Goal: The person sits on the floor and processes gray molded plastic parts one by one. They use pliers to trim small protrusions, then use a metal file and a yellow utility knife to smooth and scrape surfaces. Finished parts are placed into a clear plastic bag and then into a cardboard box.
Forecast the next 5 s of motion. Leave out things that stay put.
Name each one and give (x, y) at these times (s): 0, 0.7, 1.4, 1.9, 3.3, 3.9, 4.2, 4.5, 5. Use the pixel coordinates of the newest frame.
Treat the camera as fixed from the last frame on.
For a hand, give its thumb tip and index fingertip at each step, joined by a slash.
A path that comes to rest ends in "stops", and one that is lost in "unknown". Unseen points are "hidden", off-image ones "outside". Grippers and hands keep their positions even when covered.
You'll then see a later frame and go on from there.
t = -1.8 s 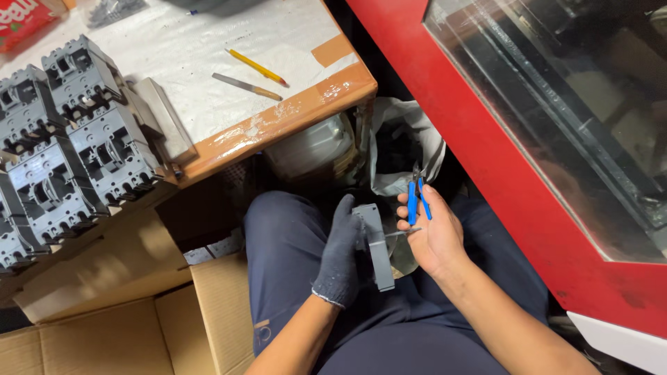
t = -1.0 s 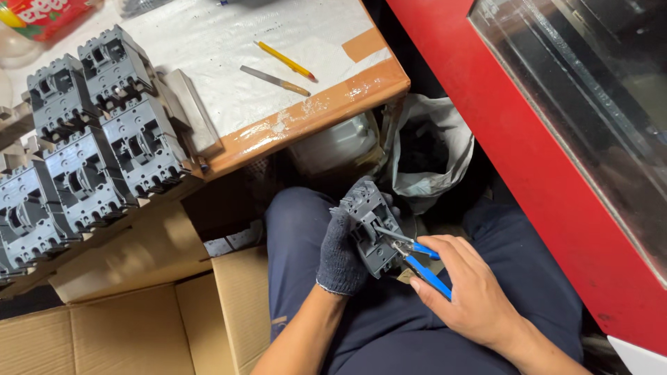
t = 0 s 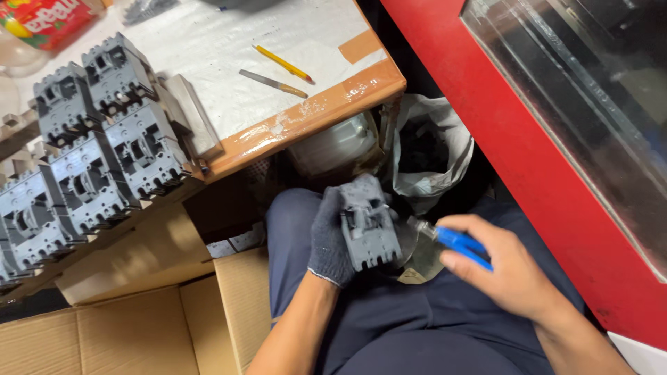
gray molded plastic housing: (368, 222) (413, 223) (363, 214) (391, 220) (341, 185) (274, 93) stops
blue-handled cutting pliers: (450, 239) (446, 176) (410, 250) (425, 261) (344, 52) stops
flat metal file: (273, 83) (273, 83) (273, 83) (273, 83) (268, 82) (327, 140) (311, 141) (298, 128) (300, 134)
left hand: (332, 189)/(377, 184) (402, 238)/(405, 207) (341, 211)/(375, 194) (408, 246)/(388, 183) (340, 177)/(350, 177) (289, 105)/(284, 78) (292, 109)/(285, 84) (288, 103)/(282, 79) (286, 102)/(278, 79)
right hand: (445, 258)/(439, 230) (443, 184)/(434, 182) (407, 271)/(414, 230) (420, 278)/(413, 245) (294, 89)/(287, 82) (342, 148)/(338, 162) (329, 154)/(326, 168) (303, 133)/(309, 148) (299, 132)/(301, 148)

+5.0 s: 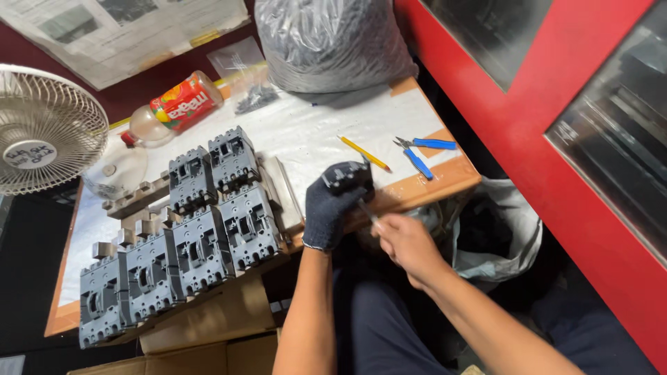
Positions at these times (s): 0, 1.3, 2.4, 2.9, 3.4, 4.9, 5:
gray molded plastic housing: (348, 180) (430, 269) (346, 182) (346, 179) (344, 178) (402, 268) (410, 268)
flat metal file: (374, 220) (487, 223) (377, 224) (370, 213) (364, 202) (353, 168) (353, 168)
yellow utility knife: (365, 153) (365, 153) (365, 153) (365, 153) (365, 153) (358, 144) (357, 137)
left hand: (361, 188)/(356, 167) (412, 293)/(408, 265) (356, 194)/(347, 163) (356, 190)/(348, 161) (353, 188)/(346, 163) (392, 262)/(394, 242) (395, 256)/(400, 237)
right hand: (369, 213)/(369, 228) (478, 230)/(471, 238) (389, 232)/(385, 248) (368, 213)/(367, 226) (370, 220)/(371, 231) (367, 152)/(367, 139) (372, 144)/(369, 137)

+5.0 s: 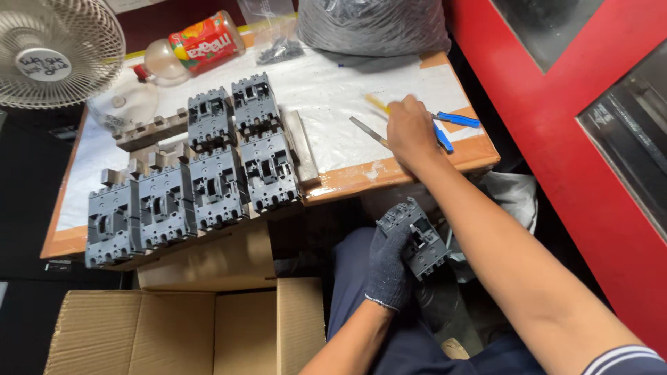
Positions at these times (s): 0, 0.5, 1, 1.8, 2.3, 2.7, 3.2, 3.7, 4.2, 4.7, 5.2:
gray molded plastic housing: (415, 239) (459, 275) (472, 285) (419, 262) (419, 259) (415, 259) (409, 243) (410, 245) (407, 245) (401, 243) (401, 245)
yellow utility knife: (379, 105) (502, 228) (528, 246) (480, 314) (444, 310) (440, 309) (444, 315) (440, 313) (438, 311) (433, 299) (464, 286)
left hand: (402, 226)/(408, 209) (437, 247)/(461, 249) (469, 302)/(472, 248) (393, 242)/(425, 231) (396, 240)/(422, 226) (396, 239)/(428, 233) (388, 231)/(414, 217) (395, 238)/(415, 217) (394, 240)/(414, 218) (387, 237)/(411, 217) (373, 228)/(407, 221)
right hand: (392, 116)/(390, 107) (477, 237)/(477, 223) (495, 251)/(493, 243) (463, 324)/(465, 304) (440, 316)/(443, 312) (439, 315)/(442, 315) (429, 320)/(432, 317) (430, 321)/(433, 307) (429, 324)/(432, 304) (428, 312)/(432, 297) (456, 294)/(458, 274)

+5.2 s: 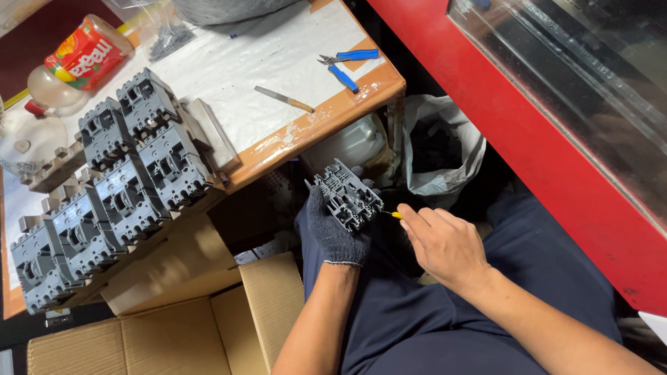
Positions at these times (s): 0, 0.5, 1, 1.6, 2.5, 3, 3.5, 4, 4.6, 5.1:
gray molded plastic housing: (346, 196) (349, 197) (347, 197) (352, 199) (362, 201) (364, 202) (362, 205) (366, 208) (364, 208) (414, 244)
yellow utility knife: (398, 215) (398, 215) (417, 215) (415, 221) (392, 226) (385, 217) (386, 221) (384, 228) (428, 207) (429, 190)
left hand: (314, 188)/(346, 171) (321, 190)/(348, 174) (321, 194)/(348, 171) (331, 196)/(362, 171) (339, 205)/(364, 171) (346, 208)/(361, 177) (341, 209)/(366, 175) (345, 210)/(363, 173) (336, 207)/(359, 167) (397, 227)/(431, 208)
right hand: (403, 225)/(400, 206) (404, 223)/(402, 206) (414, 221)/(409, 217) (401, 213)/(399, 213) (400, 243)/(409, 241) (393, 233)/(405, 233) (393, 236)/(405, 237) (391, 242)/(403, 242) (410, 224)/(417, 215) (415, 223)/(412, 190)

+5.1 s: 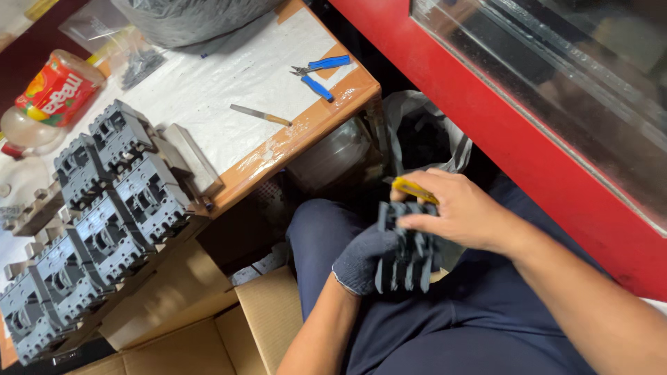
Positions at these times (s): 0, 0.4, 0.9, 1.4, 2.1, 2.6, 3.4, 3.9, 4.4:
gray molded plastic housing: (406, 246) (355, 216) (364, 216) (355, 216) (361, 215) (358, 215) (358, 215) (350, 214) (351, 214)
yellow utility knife: (415, 191) (387, 240) (380, 227) (413, 245) (397, 255) (403, 260) (407, 247) (435, 227) (448, 215)
left hand: (386, 232)/(420, 207) (310, 205)/(349, 174) (334, 219)/(356, 179) (313, 200)/(350, 173) (320, 200)/(356, 176) (317, 199)/(357, 179) (319, 202)/(354, 181) (313, 206)/(355, 183) (330, 218)/(339, 164)
right hand: (404, 225)/(398, 192) (401, 253)/(396, 239) (399, 244)/(404, 245) (412, 255)/(406, 246) (399, 263)/(410, 259) (407, 266)/(402, 254) (410, 257)/(402, 241) (429, 242)/(421, 235) (446, 225)/(440, 226)

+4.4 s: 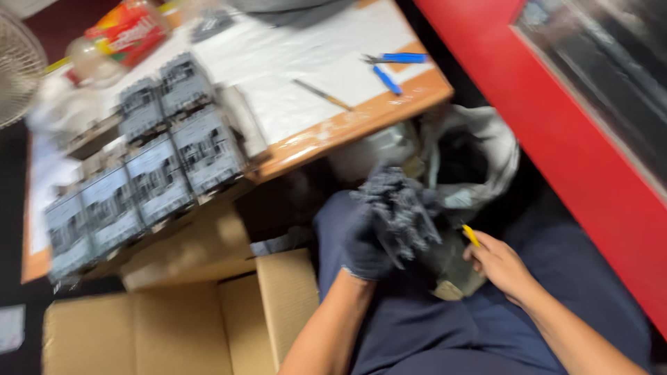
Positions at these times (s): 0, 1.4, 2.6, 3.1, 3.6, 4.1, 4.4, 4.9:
gray molded plastic housing: (396, 211) (122, 144) (110, 138) hidden hidden hidden hidden hidden
yellow utility knife: (472, 237) (452, 246) (321, 76) stops
gray molded plastic housing: (69, 235) (69, 235) (69, 235) (112, 207) (419, 237) (451, 267) stops
left hand: (377, 211)/(393, 161) (123, 108)/(130, 105) (112, 93)/(106, 101) (111, 191)/(115, 181) (425, 214)/(437, 199) (454, 243)/(453, 237) (454, 249)/(455, 241) (449, 260)/(452, 246)
right hand: (470, 247)/(462, 247) (443, 249)/(441, 234) (441, 169)/(440, 159) unknown

